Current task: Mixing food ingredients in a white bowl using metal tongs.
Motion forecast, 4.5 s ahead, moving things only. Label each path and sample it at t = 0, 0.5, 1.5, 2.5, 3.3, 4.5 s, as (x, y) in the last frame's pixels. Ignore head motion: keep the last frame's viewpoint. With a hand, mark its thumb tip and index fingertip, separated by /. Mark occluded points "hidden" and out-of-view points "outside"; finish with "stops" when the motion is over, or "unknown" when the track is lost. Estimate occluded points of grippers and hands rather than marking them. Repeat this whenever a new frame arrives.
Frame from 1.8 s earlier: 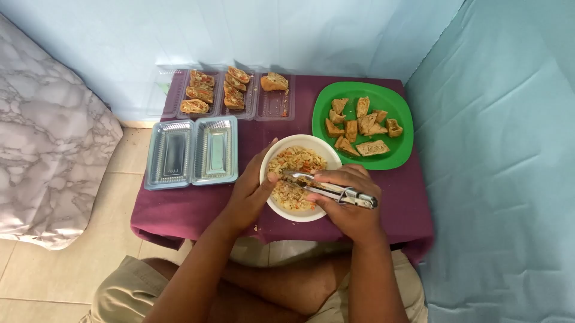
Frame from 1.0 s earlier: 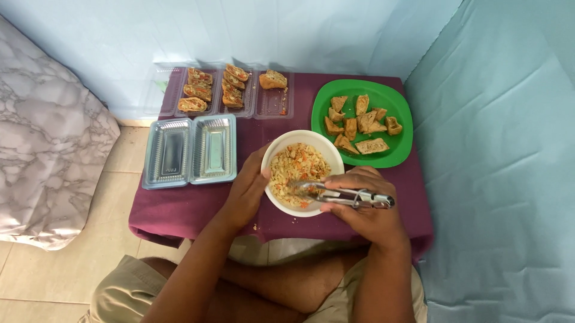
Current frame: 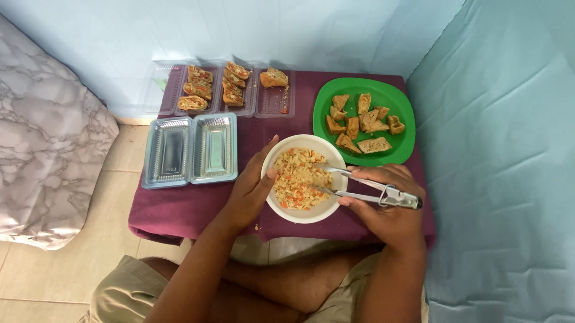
metal tongs: (367, 188) (344, 189) (354, 200) (332, 189) (336, 192) (353, 193)
left hand: (271, 167)/(278, 137) (280, 176)/(285, 143) (266, 166)/(281, 143) stops
right hand: (337, 199)/(355, 179) (320, 195)/(330, 180) (329, 210)/(339, 194) (310, 192)/(319, 176) (310, 198)/(323, 184) (327, 199)/(338, 184)

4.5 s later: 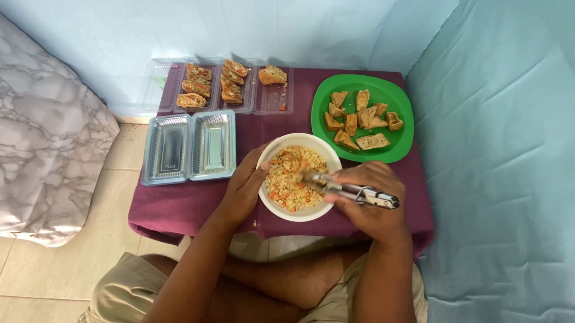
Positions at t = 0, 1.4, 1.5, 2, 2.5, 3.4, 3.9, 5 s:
metal tongs: (350, 189) (349, 185) (344, 186) (336, 186) (343, 192) (328, 193) (334, 194) (348, 191)
right hand: (325, 196)/(335, 181) (323, 188)/(335, 177) (319, 190)/(332, 179) (312, 188)/(323, 177) (318, 199)/(328, 186) (307, 196)/(312, 184) (311, 198)/(318, 186) (322, 195)/(332, 185)

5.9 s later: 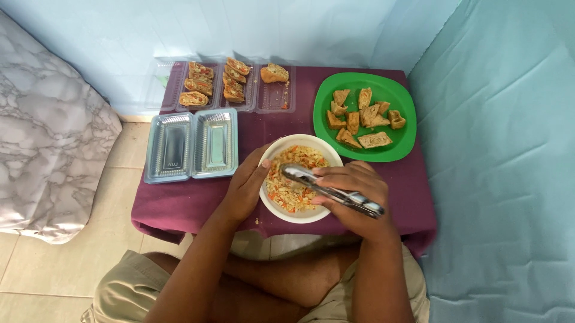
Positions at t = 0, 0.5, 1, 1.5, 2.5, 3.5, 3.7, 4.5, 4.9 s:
metal tongs: (332, 190) (331, 192) (330, 190) (345, 188) (342, 190) (353, 186) (340, 198) (359, 189) (341, 198)
right hand: (310, 195)/(317, 183) (309, 195)/(315, 184) (309, 195)/(316, 181) (321, 193)/(331, 179) (319, 195)/(329, 180) (326, 194)/(340, 182) (311, 207)/(324, 192) (330, 200)/(339, 184) (319, 206)/(323, 195)

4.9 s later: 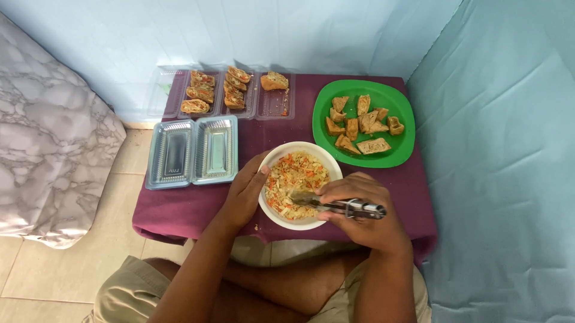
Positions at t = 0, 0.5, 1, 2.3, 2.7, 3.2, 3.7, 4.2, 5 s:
metal tongs: (339, 205) (346, 209) (343, 209) (350, 178) (344, 177) (341, 178) (336, 178) (340, 176) (331, 176)
left hand: (263, 168)/(282, 152) (263, 168)/(282, 152) (263, 169)/(281, 152) (251, 158)/(276, 153) (247, 154)/(267, 150) (238, 161)/(256, 144) (254, 161)/(264, 147) (248, 157)/(264, 142) (248, 166)/(258, 150)
right hand: (317, 212)/(321, 202) (321, 215)/(327, 203) (321, 215)/(328, 205) (327, 184)/(340, 163) (321, 184)/(334, 165) (321, 187)/(333, 168) (322, 187)/(331, 170) (319, 188)/(331, 165) (317, 186)/(326, 168)

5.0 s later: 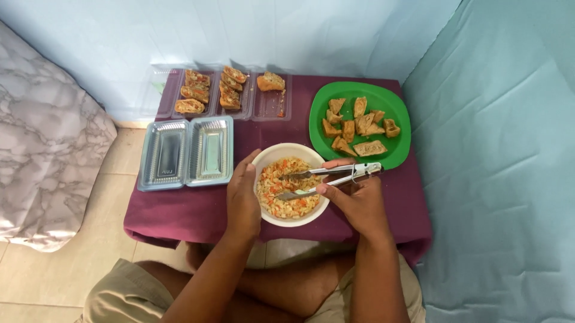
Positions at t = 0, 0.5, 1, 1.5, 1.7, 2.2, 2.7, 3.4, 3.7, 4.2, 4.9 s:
metal tongs: (330, 178) (339, 175) (344, 192) (343, 183) (341, 183) (342, 185) (341, 181) stops
left hand: (247, 167)/(256, 151) (247, 171)/(252, 151) (244, 170)/(249, 152) (248, 221)/(245, 222) (248, 241)/(250, 234) (251, 210)/(258, 211) (229, 183)/(235, 175) (233, 185)/(237, 178) (243, 185)/(237, 183) (233, 191)/(225, 201) (239, 187)/(208, 143)
right hand: (315, 187)/(325, 170) (314, 185)/(333, 165) (317, 206)/(333, 180) (317, 195)/(333, 172) (319, 199)/(333, 168) (317, 195)/(331, 174) (315, 192)/(330, 170) (315, 193)/(331, 170) (320, 191)/(336, 170) stops

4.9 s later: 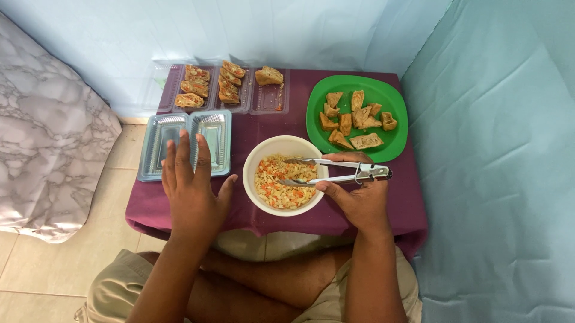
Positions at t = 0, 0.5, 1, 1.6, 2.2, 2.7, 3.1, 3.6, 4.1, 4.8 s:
metal tongs: (337, 171) (327, 166) (321, 165) (316, 175) (315, 159) (323, 156) (321, 157) (322, 170) (311, 179) (336, 176)
white bowl of chopped vegetable filling: (286, 175) (286, 175) (282, 169) (280, 172) (279, 171) (282, 165) (282, 163) (281, 166) (281, 171) (285, 176)
left hand: (234, 179)/(202, 135) (268, 182)/(252, 145) (249, 169)/(243, 134) (257, 171)/(239, 135) (247, 162)/(249, 142) (246, 155)/(250, 135) (251, 159)/(259, 136) (248, 162)/(256, 139) (244, 160)/(261, 144) (244, 159)/(262, 142)
right hand: (312, 184)/(327, 163) (313, 173)/(335, 153) (310, 178)/(326, 155) (300, 193)/(312, 159) (306, 176)/(309, 151) (309, 171)/(316, 149) (305, 169)/(313, 143) (303, 178)/(309, 159) (295, 187)/(300, 168) (312, 184)/(321, 162)

